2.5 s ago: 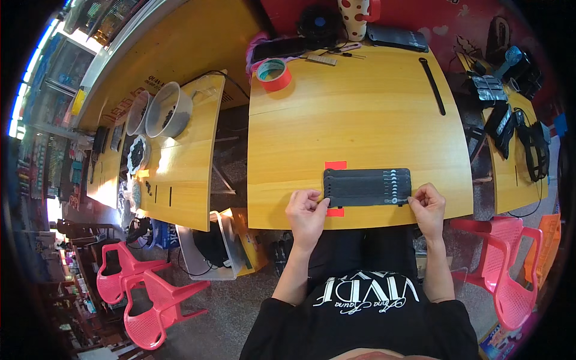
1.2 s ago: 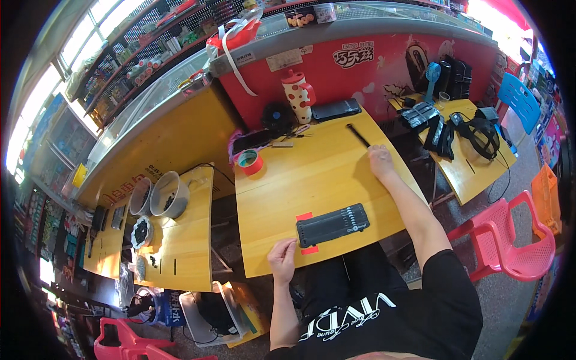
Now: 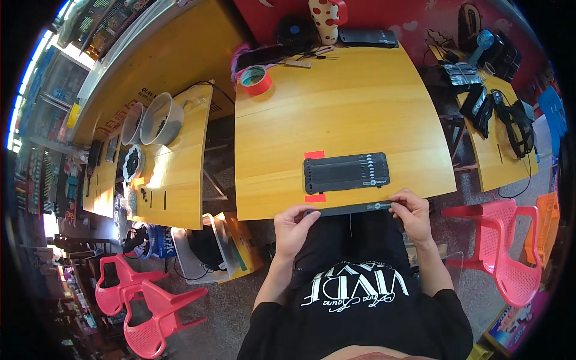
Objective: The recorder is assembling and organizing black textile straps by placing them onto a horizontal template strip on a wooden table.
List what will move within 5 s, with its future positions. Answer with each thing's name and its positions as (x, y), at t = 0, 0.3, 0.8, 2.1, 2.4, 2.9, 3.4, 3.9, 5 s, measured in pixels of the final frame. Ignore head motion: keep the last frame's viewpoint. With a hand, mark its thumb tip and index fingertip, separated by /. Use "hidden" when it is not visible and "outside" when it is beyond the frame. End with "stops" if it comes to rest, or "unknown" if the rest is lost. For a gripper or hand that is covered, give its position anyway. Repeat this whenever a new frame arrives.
black strap with white logo: (353, 209) (349, 195) (348, 188) stops
left hand: (315, 215)/(318, 208) (310, 206)/(310, 198) (306, 200)/(305, 192) (307, 199)/(305, 192) (308, 199)/(305, 193) (308, 197)/(306, 192) (307, 196)/(305, 192) (306, 184)/(305, 181) (306, 190)/(304, 188)
right hand: (393, 205)/(391, 201) (393, 196)/(390, 191) (390, 190)/(392, 187) (389, 189)/(392, 185) (389, 188)/(393, 185) (394, 184)/(397, 182) (386, 189)/(392, 183) stops

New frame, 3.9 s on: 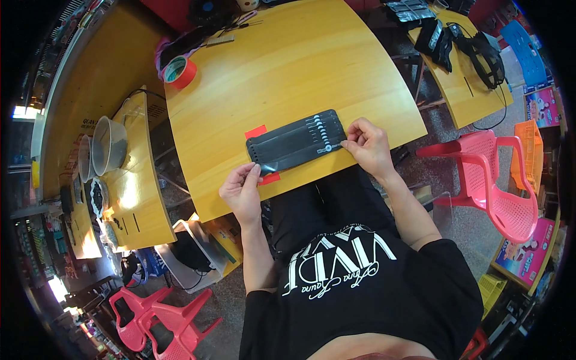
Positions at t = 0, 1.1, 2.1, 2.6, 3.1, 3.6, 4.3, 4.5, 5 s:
left hand: (256, 167)/(254, 164) (260, 172)/(256, 171) (259, 181)/(254, 174) (267, 161)/(253, 142) (268, 157)/(242, 137) (234, 167)/(223, 155) (265, 180)/(256, 173) (262, 178)/(252, 171) (293, 149)/(282, 124)
right hand: (345, 143)/(351, 137) (347, 143)/(353, 137) (288, 150)/(292, 147) (257, 145)/(257, 140) (338, 88)/(332, 88) (335, 99)/(334, 95) (345, 97)/(342, 93) (351, 94)/(348, 89) (353, 93)/(351, 88)

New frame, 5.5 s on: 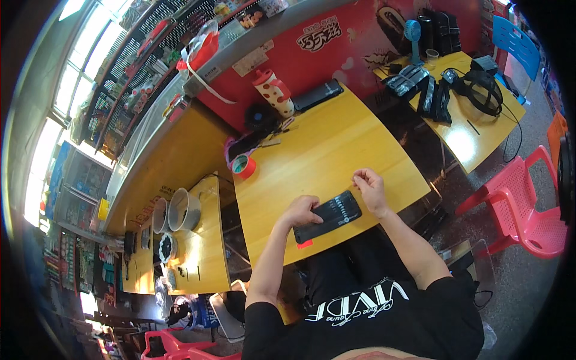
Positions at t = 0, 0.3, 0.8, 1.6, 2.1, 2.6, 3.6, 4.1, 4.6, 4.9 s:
stack of overlapping black straps: (328, 217) (335, 224) (328, 173) (317, 96) (319, 97) (320, 97) (316, 94) stops
left hand: (321, 222)/(312, 212) (329, 235)/(323, 226) (309, 196)/(311, 181) (295, 189)/(288, 179) (295, 189)/(288, 178) unknown
right hand: (355, 178)/(352, 176) (348, 213)/(344, 210) (363, 170)/(356, 164) (338, 83)/(328, 79) (342, 87)/(330, 81) (340, 93)/(333, 86) (344, 171)/(342, 166) (349, 145)/(349, 148) (362, 153)/(362, 154) (368, 147)/(368, 146)

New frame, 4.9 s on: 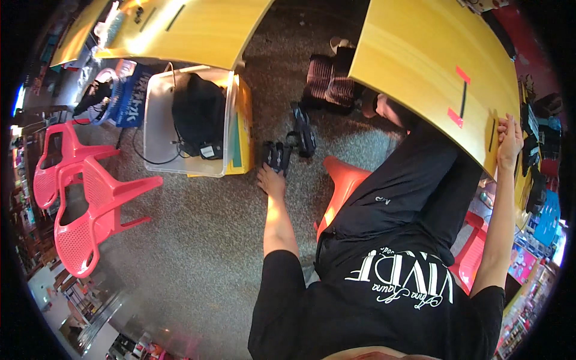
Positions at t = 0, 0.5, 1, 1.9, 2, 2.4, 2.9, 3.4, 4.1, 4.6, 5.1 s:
bundle of black straps: (302, 130) (304, 127) (302, 137) (421, 225) (436, 235) (455, 258) (455, 271) (487, 244) (476, 233) (484, 255) (480, 266)
black strap with white logo: hidden hidden hidden hidden hidden hidden hidden (438, 273) (423, 256) (437, 248) (407, 270)
left hand: (280, 173)/(263, 165) (311, 147)/(292, 138) (301, 148)/(301, 147) (393, 222)/(401, 209) (399, 230)/(413, 217) (418, 263)/(446, 257) (427, 280)/(449, 269) (418, 275)/(416, 271) (406, 240)/(411, 186) (399, 260)/(429, 238) (371, 289)/(381, 275)
right hand: (509, 116)/(505, 113) (512, 120)/(508, 117) (508, 119)/(505, 115) (410, 251)/(447, 194) (420, 259)/(462, 214) (435, 270)/(464, 245) (428, 270)/(454, 257) (493, 246)/(506, 233) (490, 231)/(502, 204) (516, 239)/(517, 218) (510, 247)/(512, 214)

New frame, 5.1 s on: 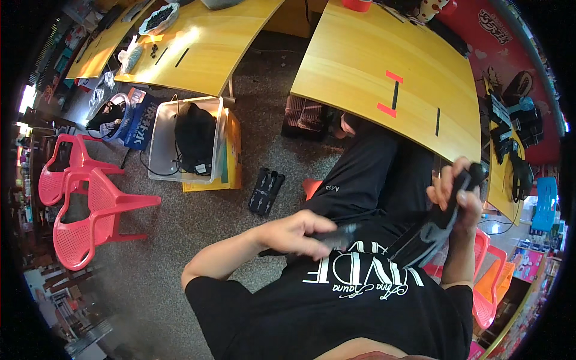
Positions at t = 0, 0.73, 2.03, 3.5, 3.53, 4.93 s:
bundle of black straps: (434, 225) (427, 203) (283, 147) (276, 161) stops
black strap with white logo: (351, 233) (365, 198) (259, 206) (399, 179) (388, 182) (387, 197)
left hand: (323, 258)/(334, 249) (348, 198)/(346, 188) (254, 178)/(256, 173) (383, 180)/(385, 170) (381, 178)/(382, 167) (411, 181)/(414, 193)
right hand: (461, 196)/(456, 168) (433, 188)/(427, 160) (284, 149)/(285, 128) (410, 213)/(413, 210) (398, 223)/(399, 220) (429, 58)/(427, 56)

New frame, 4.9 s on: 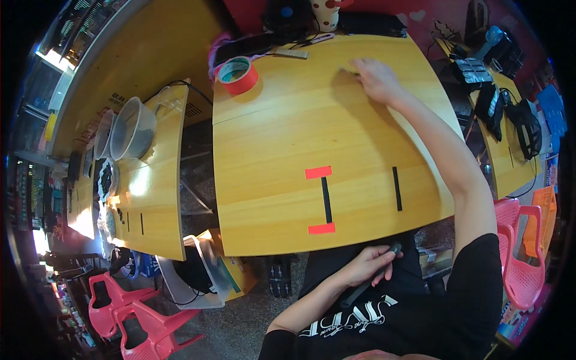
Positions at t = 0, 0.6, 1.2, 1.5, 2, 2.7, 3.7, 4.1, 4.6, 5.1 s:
black strap with white logo: (369, 279) (369, 299) (343, 283) (326, 296) (330, 291) (358, 299) (356, 306) (359, 301) stops
small thin pick tool: (350, 73) (413, 271) (412, 267) (395, 278) (388, 285) (382, 287) (378, 292) stops
left hand: (392, 252)/(402, 256) (382, 285)/(385, 283) (372, 314)/(371, 308) (367, 302)/(370, 289) (354, 301)/(358, 296) (364, 295)/(375, 282) (364, 294)/(374, 281) (365, 294)/(373, 284) stops
right hand: (361, 74)/(358, 73) (407, 283)/(403, 273) (399, 277)/(395, 278) (383, 291)/(378, 291) (377, 300)/(379, 294) (389, 289)/(385, 288) (382, 296)/(381, 292) (382, 295)/(380, 290) (385, 294)/(385, 294) (386, 295)/(383, 294)

